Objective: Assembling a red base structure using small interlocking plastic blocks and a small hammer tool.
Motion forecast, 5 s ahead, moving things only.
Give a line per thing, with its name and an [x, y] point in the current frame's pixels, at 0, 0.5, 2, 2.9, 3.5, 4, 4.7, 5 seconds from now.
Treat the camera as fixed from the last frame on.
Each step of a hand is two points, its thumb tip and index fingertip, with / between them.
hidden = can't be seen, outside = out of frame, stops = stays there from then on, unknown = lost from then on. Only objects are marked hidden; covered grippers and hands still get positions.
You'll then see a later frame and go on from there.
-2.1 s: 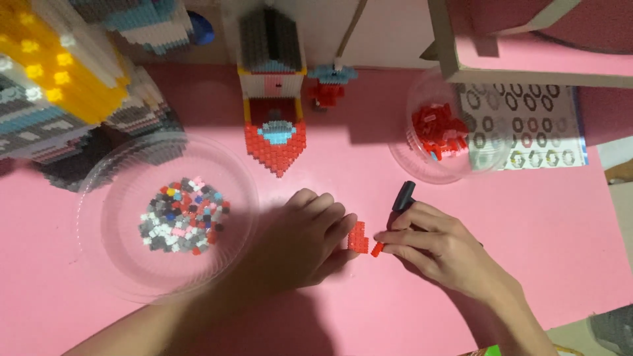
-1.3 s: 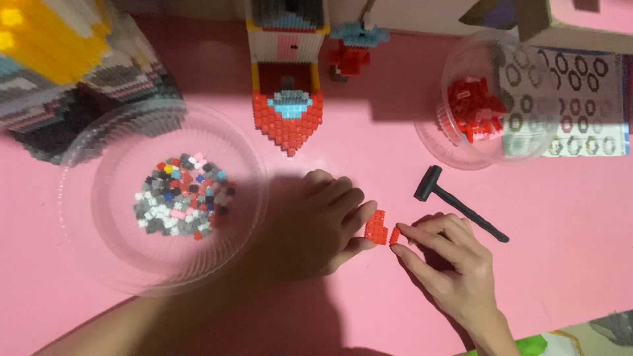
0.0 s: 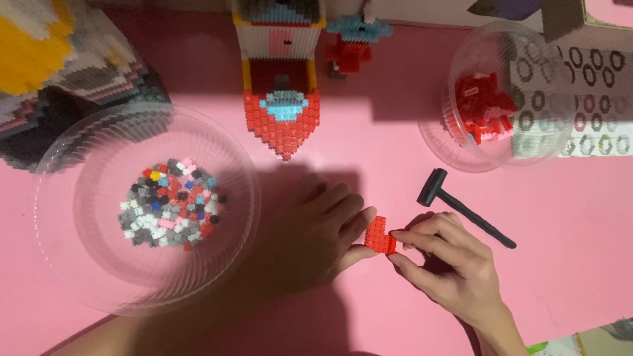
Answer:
small black hammer: [464, 209] [464, 209] [480, 229] [424, 272] [442, 274] [470, 237] [473, 217] [473, 217]
left hand: [378, 255]/[357, 216] [378, 256]/[360, 213] [373, 250]/[356, 237] [379, 248]/[358, 252] [382, 242]/[360, 246] [378, 246]/[358, 248] [377, 255]/[406, 248] [373, 254]/[400, 248]
right hand: [392, 254]/[392, 234] [388, 255]/[391, 235] [499, 274]/[511, 265] [447, 308]/[444, 315] [469, 327]/[445, 308] [500, 288]/[491, 275] [521, 93]/[505, 92] [490, 89]/[478, 106]

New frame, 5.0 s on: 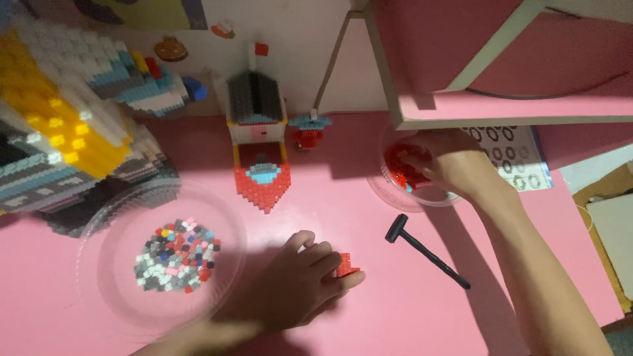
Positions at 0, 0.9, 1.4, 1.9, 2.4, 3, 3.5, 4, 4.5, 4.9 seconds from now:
small red brick: hidden hidden [409, 289] [388, 276] [374, 270] [373, 272] [369, 270] [363, 274] stops
left hand: [339, 282]/[358, 273] [342, 285]/[330, 258] [345, 285]/[336, 250] [344, 284]/[334, 249] [342, 280]/[328, 259] [343, 279]/[331, 252] [343, 278]/[330, 251] [346, 281]/[324, 261] [349, 281]/[323, 258] [348, 280]/[320, 262]
right hand: [407, 151]/[405, 162] [432, 152]/[446, 150] [397, 282]/[424, 295] [378, 286]/[377, 270] [364, 277]/[371, 269] [378, 283]/[368, 263] [371, 281]/[365, 265] [367, 282]/[363, 267] [358, 281]/[357, 261] [362, 278]/[359, 261]

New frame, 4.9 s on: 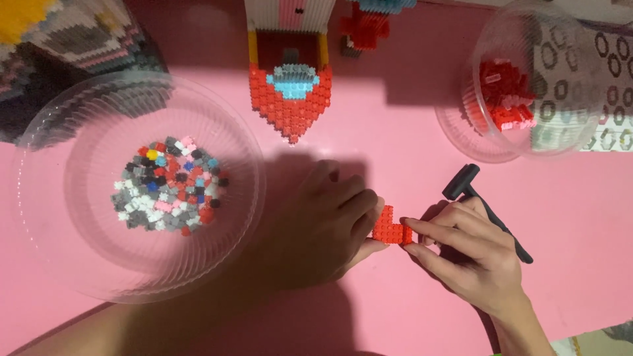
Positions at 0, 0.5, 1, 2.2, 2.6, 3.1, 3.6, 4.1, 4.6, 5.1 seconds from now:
red L-shaped block base: [388, 227] [388, 228] [388, 228] [392, 226] [395, 228] [387, 222] [387, 226] [381, 186] [374, 176] [374, 176]
small black hammer: [489, 213] [489, 213] [489, 213] [487, 238] [482, 273] [441, 259] [502, 227] [515, 225] stops
left hand: [390, 243]/[356, 218] [389, 242]/[357, 221] [388, 240]/[349, 223] [388, 271]/[364, 237] [380, 235]/[353, 246] [381, 251]/[355, 236] [391, 265]/[385, 225] [386, 206]/[398, 212] [454, 236]/[472, 211] [490, 268]/[495, 228]
right hand: [405, 242]/[406, 221] [406, 242]/[405, 221] [404, 243]/[403, 222] [502, 274]/[518, 258] [500, 308]/[493, 287] [459, 298]/[454, 279] [519, 253]/[524, 236] [556, 103]/[553, 99] [514, 77]/[535, 89] [554, 137]/[573, 134]

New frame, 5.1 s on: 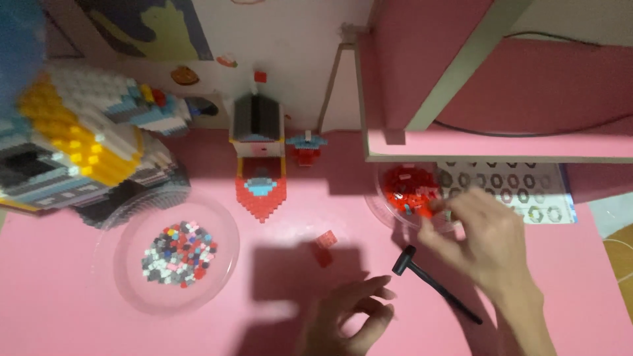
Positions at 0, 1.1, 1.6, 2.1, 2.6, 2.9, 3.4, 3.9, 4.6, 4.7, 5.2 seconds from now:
red L-shaped block base: [323, 246] [323, 246] [323, 246] [329, 249] [366, 246] [346, 232] [319, 237] [322, 237] stops
small red brick: hidden [372, 313] [362, 288] [366, 279] [370, 271] [372, 265] stops
small red brick: [426, 211] [347, 305] [318, 311] [301, 324] [304, 327] [308, 326] [310, 319] [332, 289] [327, 255] [328, 251] [332, 256]
left hand: [389, 311]/[392, 281] [340, 295]/[354, 308] [310, 301]/[321, 297] [293, 313]/[307, 310] [296, 317]/[307, 314] [300, 318]/[311, 317] [314, 327]/[319, 321] [339, 297]/[333, 261] [319, 278]/[308, 235] [316, 278]/[306, 242] [310, 267]/[301, 242]
right hand: [425, 216]/[436, 214] [368, 322]/[364, 305] [357, 298]/[360, 282] [321, 261]/[332, 236] [381, 234]/[348, 234] [355, 230]/[346, 215] [322, 235]/[330, 231] [332, 307]/[332, 284] [328, 263]/[332, 257] [331, 260]/[334, 253] [336, 259]/[340, 256]

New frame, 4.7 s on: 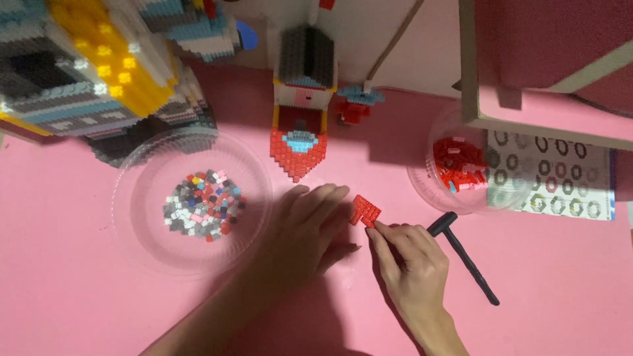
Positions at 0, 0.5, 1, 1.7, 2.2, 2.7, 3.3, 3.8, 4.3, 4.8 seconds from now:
small red brick: [413, 242] [413, 242] [413, 242] [386, 269] stops
small red brick: [369, 222] [374, 228] [382, 259] [364, 269] [370, 267] [376, 265] [381, 264] [380, 267] stops
left hand: [353, 249]/[349, 210] [347, 236]/[342, 209] [361, 257]/[360, 234] [377, 275]/[355, 267] [355, 272]/[361, 276] [370, 268]/[355, 283] [366, 250]/[347, 267] [365, 254]/[360, 263] [375, 277]/[376, 261] [374, 267]/[376, 264]
right hand: [371, 232]/[375, 225] [377, 231]/[384, 229] [402, 261]/[409, 250] [377, 292]/[390, 275] [380, 284]/[384, 264] [381, 278]/[385, 263] [380, 279]/[387, 262] [382, 278]/[387, 259] [379, 294]/[391, 256] [384, 285]/[387, 262]

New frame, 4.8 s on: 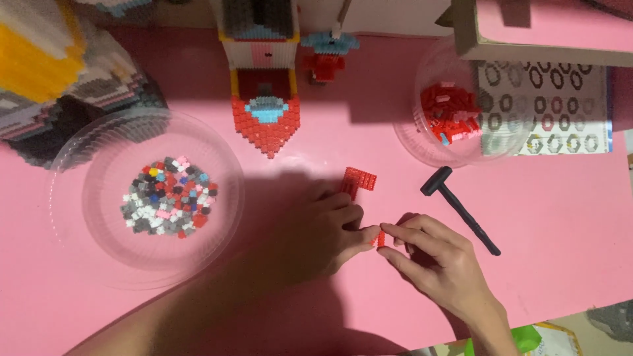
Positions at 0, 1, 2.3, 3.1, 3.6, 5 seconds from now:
left hand: [369, 237]/[371, 234] [373, 235]/[374, 236] [376, 238]/[364, 240] [370, 233]/[355, 242] [368, 237]/[363, 239] [355, 242]/[352, 244]

